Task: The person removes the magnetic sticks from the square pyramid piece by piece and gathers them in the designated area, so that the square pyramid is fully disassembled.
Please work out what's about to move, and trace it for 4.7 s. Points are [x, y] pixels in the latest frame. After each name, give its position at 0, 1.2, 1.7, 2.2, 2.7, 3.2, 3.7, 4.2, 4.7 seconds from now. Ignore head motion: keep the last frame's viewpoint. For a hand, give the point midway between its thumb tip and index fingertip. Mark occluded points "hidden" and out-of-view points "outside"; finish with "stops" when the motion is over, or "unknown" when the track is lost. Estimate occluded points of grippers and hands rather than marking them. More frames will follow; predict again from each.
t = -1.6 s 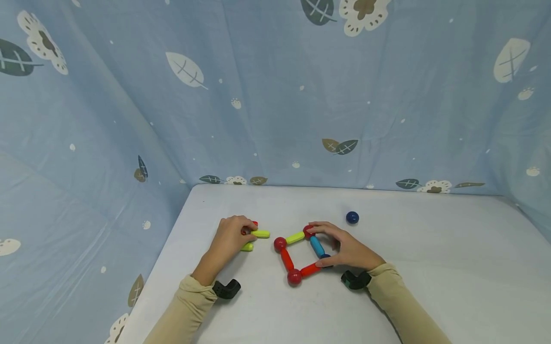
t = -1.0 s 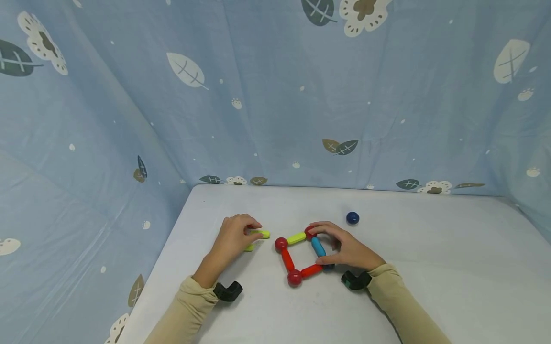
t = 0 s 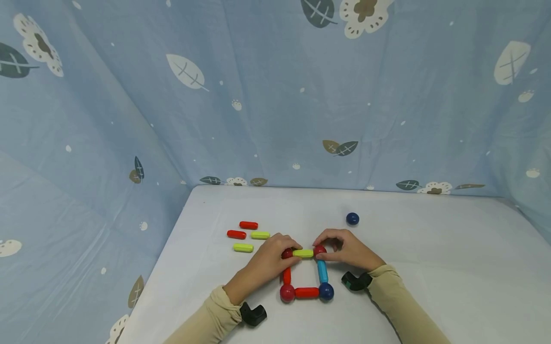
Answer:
yellow-green magnetic stick: [303, 253] [299, 252] [299, 250] [299, 248] [297, 246] [289, 239] [245, 232] [222, 239] [220, 241]
left hand: [300, 257] [297, 256] [297, 255] [297, 254] [295, 251] [285, 244] [241, 238] [216, 243] [213, 245]

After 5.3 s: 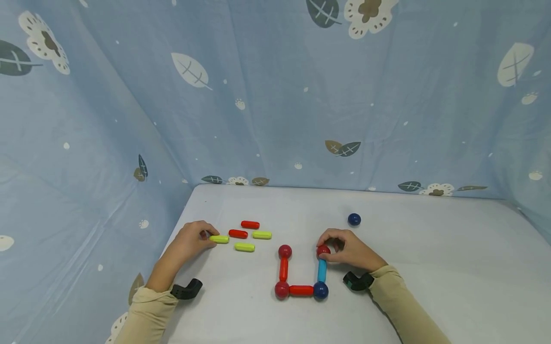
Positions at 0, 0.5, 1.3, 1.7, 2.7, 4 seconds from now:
red magnetic stick: [283, 269] [283, 269] [284, 270] [290, 260] [308, 250] [305, 257]
red magnetic stick: [301, 291] [301, 291] [301, 291] [301, 287] [292, 273] [289, 279]
light blue magnetic stick: [322, 270] [322, 270] [321, 271] [322, 272] [312, 289] [311, 295]
red magnetic ball: [285, 251] [285, 251] [285, 251] [294, 246] [324, 248] [324, 247]
red magnetic ball: [282, 290] [282, 290] [282, 290] [283, 280] [290, 252] [289, 257]
red magnetic ball: [323, 251] [323, 251] [321, 251] [322, 252] [331, 286] [330, 291]
dark blue magnetic ball: [321, 290] [321, 290] [321, 292] [320, 292] [293, 291] [291, 298]
left hand: [213, 244] [214, 243] [278, 288] [291, 287] [298, 259] [300, 262]

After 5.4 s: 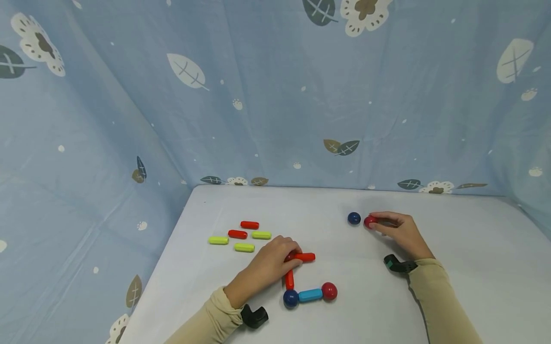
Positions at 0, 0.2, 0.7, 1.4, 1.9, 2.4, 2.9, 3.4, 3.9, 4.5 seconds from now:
red magnetic stick: [305, 257] [305, 257] [305, 257] [308, 254] [298, 247] [293, 248] [294, 251] [294, 254] [295, 258] [278, 246]
red magnetic stick: [289, 279] [289, 279] [289, 279] [292, 278] [299, 275] [304, 274] [305, 273] stops
light blue magnetic stick: [311, 295] [311, 295] [311, 295] [312, 295] [316, 299] [318, 299] [321, 298] stops
red magnetic ball: hidden hidden hidden [292, 256] [304, 256] [308, 255] stops
red magnetic ball: [330, 291] [330, 291] [330, 291] [332, 293] [336, 301] [338, 303] [341, 303] [342, 304] stops
dark blue magnetic ball: [291, 298] [291, 298] [291, 298] [292, 297] [296, 295] [298, 294] stops
left hand: [300, 263] [300, 263] [301, 260] [303, 256] [302, 254] [298, 254] [299, 256] [300, 259] [299, 262] [283, 251]
right hand: [371, 221] [370, 221] [371, 220] [373, 218] [374, 217] [375, 216] [342, 229] [310, 259] stops

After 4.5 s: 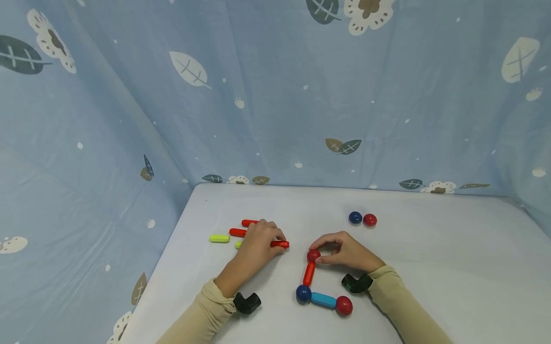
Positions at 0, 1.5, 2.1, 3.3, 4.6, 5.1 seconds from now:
red magnetic ball: [313, 255] [314, 256] [314, 256] [358, 219] [384, 224] [385, 225]
left hand: [284, 250] [307, 273] [309, 279] [308, 284] [308, 284] [312, 280]
right hand: [313, 258] [313, 258] [313, 258] [359, 218] [388, 222] [390, 219]

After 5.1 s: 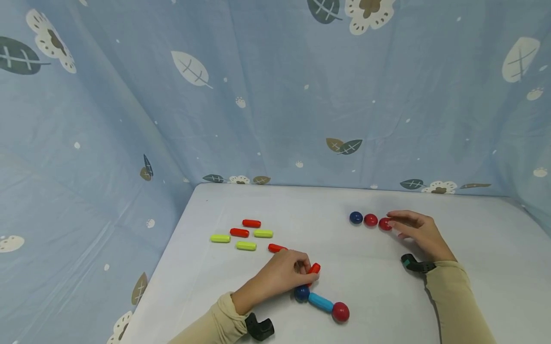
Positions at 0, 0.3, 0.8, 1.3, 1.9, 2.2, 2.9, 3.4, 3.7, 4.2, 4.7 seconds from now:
red magnetic stick: [313, 273] [314, 266] [313, 262] [311, 255] [309, 254] [308, 253] [309, 254] [293, 234] [292, 239] stops
light blue magnetic stick: [320, 303] [317, 295] [325, 283] [325, 277] [321, 274] stops
red magnetic ball: [341, 312] [333, 310] [330, 307] [324, 299] [317, 295] stops
dark blue magnetic ball: [301, 292] [309, 281] [321, 263] [326, 257] stops
left hand: [313, 280] [314, 273] [313, 266] [307, 258] [304, 256] [304, 255] [304, 256] [290, 242] [288, 241] [285, 243] [299, 246]
right hand: [391, 219] [394, 214] [365, 218] [325, 254] stops

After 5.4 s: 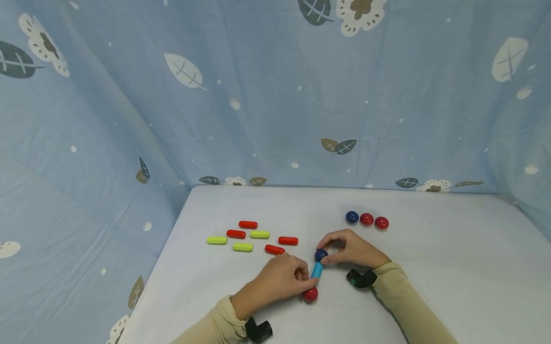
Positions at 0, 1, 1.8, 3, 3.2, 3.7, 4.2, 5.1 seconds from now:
red magnetic ball: [310, 294] [303, 294] [308, 287] [331, 268] [331, 268] [331, 268] [325, 268] [326, 265]
dark blue magnetic ball: [320, 255] [327, 248] [358, 233] hidden hidden [361, 233] stops
left hand: [310, 287] [305, 285] [308, 265] [305, 275] stops
right hand: [318, 258] [325, 253] [356, 237] [328, 254] [332, 250] [328, 265] [325, 270] [324, 267]

